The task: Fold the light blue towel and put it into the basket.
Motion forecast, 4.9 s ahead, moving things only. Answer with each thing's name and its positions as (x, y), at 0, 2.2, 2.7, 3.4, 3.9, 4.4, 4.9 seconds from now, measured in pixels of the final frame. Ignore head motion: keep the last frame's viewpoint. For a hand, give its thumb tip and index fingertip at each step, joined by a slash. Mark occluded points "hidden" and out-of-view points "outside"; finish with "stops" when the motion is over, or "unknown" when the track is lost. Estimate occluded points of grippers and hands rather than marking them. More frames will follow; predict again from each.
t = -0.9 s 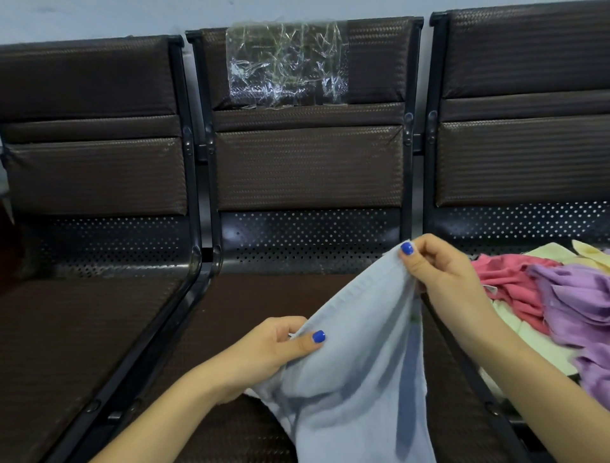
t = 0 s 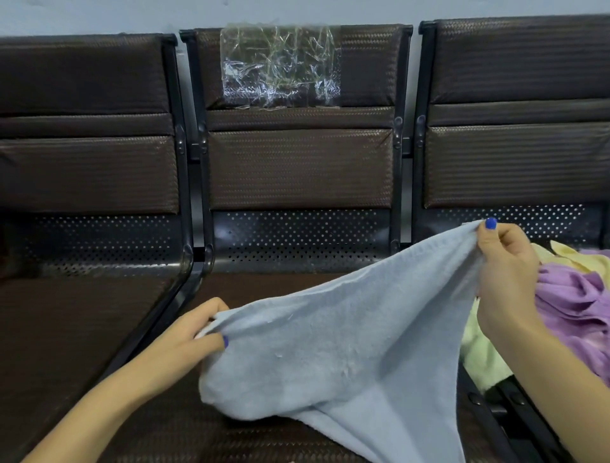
light blue towel: (372, 348) hidden (327, 400) (309, 364) (303, 369) (304, 376) (301, 376)

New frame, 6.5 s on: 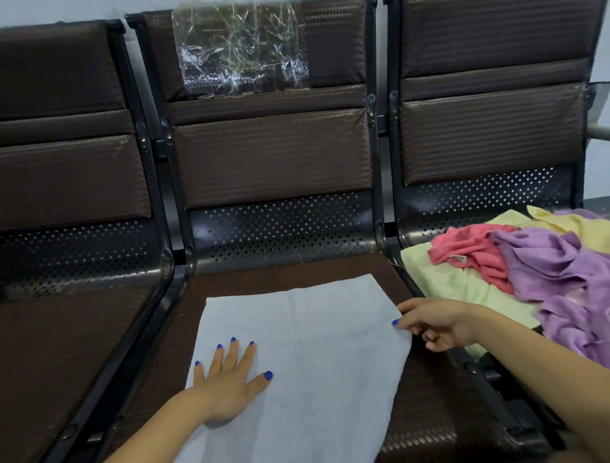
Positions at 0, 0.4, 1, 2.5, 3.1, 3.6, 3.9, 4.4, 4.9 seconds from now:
light blue towel: (297, 368) (299, 367) (299, 368) (302, 374) (308, 378) (312, 379) (312, 387) (314, 390) (311, 377)
left hand: (269, 371)/(250, 339) (269, 372)/(250, 339) (269, 372)/(250, 339) (261, 370)/(251, 337) (211, 417)/(211, 380) outside outside outside (255, 359)/(261, 350)
right hand: (397, 329)/(394, 323) (389, 325)/(391, 324) (377, 298)/(394, 297) (412, 333)/(420, 328) (444, 411)/(438, 405) (414, 382)/(419, 374) (456, 440)/(442, 425) outside/(503, 457) (299, 393)/(300, 354)

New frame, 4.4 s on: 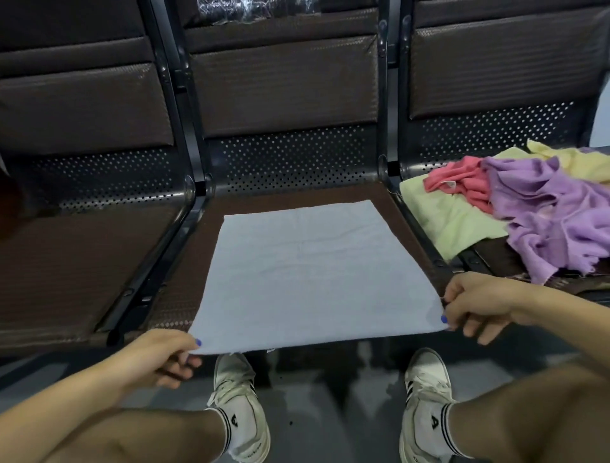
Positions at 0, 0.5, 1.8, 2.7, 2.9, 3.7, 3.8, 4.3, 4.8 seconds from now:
light blue towel: (310, 270) (310, 270) (310, 270) (310, 270) (310, 270) (308, 248) (307, 239) (315, 260) (328, 270)
left hand: (197, 347)/(192, 359) (265, 250)/(270, 248) (244, 215)/(243, 207) (230, 337)/(262, 331) (221, 337)/(253, 328) (198, 257)/(208, 251) (193, 241)/(202, 234) (202, 234)/(202, 236) (226, 238)/(228, 233)
right hand: (452, 323)/(448, 312) (298, 271)/(301, 248) (341, 228)/(342, 218) (404, 311)/(355, 306) (407, 314)/(361, 306) (399, 210)/(387, 209) (400, 192)/(384, 188) (416, 227)/(391, 236) (395, 213)/(391, 223)

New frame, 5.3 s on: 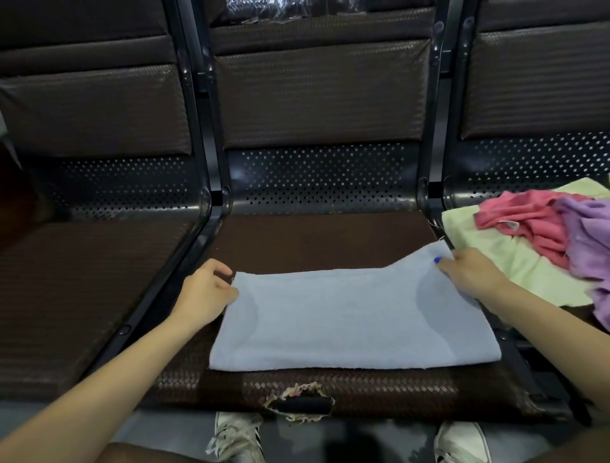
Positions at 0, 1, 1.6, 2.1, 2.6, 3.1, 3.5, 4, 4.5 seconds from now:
light blue towel: (351, 318) (352, 310) (350, 312) (346, 309) (355, 306) (345, 309) (331, 308) (302, 312) (298, 314)
left hand: (234, 291)/(229, 275) (226, 347)/(213, 346) (206, 355)/(201, 339) (315, 318)/(324, 309) (393, 339)/(360, 287) (411, 323)/(409, 292) (381, 298)/(390, 294) (259, 285)/(261, 291) (254, 285)/(252, 284)
right hand: (439, 261)/(446, 277) (470, 316)/(476, 333) (485, 347)/(502, 359) (447, 329)/(453, 329) (478, 327)/(472, 327) (440, 290)/(440, 290) (385, 263)/(384, 262) (238, 326)/(245, 346) (293, 341)/(287, 339)

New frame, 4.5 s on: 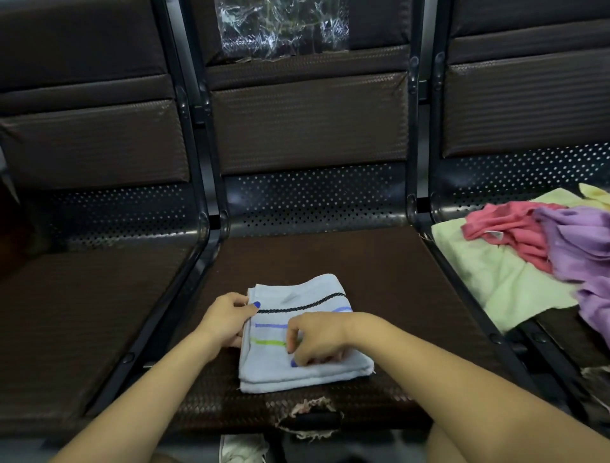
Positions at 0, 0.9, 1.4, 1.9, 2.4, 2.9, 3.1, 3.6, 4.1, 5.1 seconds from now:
light blue towel: (300, 332) (301, 333) (301, 336) (302, 334) (300, 336) (296, 334) (299, 333) (300, 336) (300, 330) (348, 343)
left hand: (257, 305)/(255, 305) (270, 293)/(255, 275) (272, 303)/(257, 303) (274, 275)/(258, 298) (259, 288)/(248, 305) (266, 309)/(265, 308) (254, 316)/(257, 300) (254, 283)/(230, 268) (290, 308)/(286, 311) (318, 358)/(330, 346)
right hand: (299, 358)/(293, 356) (296, 372)/(286, 373) (337, 297)/(323, 297) (335, 298)/(321, 287) (324, 301)/(322, 286) (301, 330)/(292, 300) (284, 394)/(260, 358) (317, 323)/(301, 316) (327, 306)/(331, 300) (385, 355)/(371, 342)

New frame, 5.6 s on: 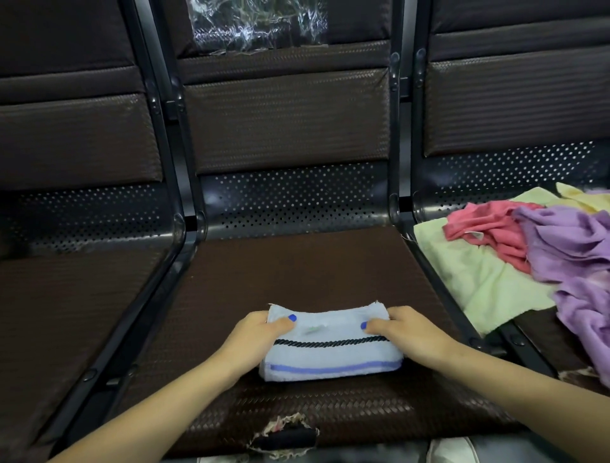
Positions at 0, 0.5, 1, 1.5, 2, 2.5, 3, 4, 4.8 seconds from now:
light blue towel: (330, 344) (327, 341) (323, 359) (331, 376) (348, 375) (367, 358) (420, 294) outside outside
left hand: (298, 317)/(292, 332) (282, 309)/(281, 315) (317, 349)/(294, 339) (319, 382)/(301, 352) (340, 391)/(353, 357) (358, 373)/(348, 360) (409, 331)/(405, 258) outside outside
right hand: (360, 322)/(385, 333) (347, 315)/(366, 314) (351, 332)/(351, 315) (372, 356)/(354, 329) (386, 353)/(364, 334) (399, 340)/(384, 315) (481, 297)/(470, 240) outside outside

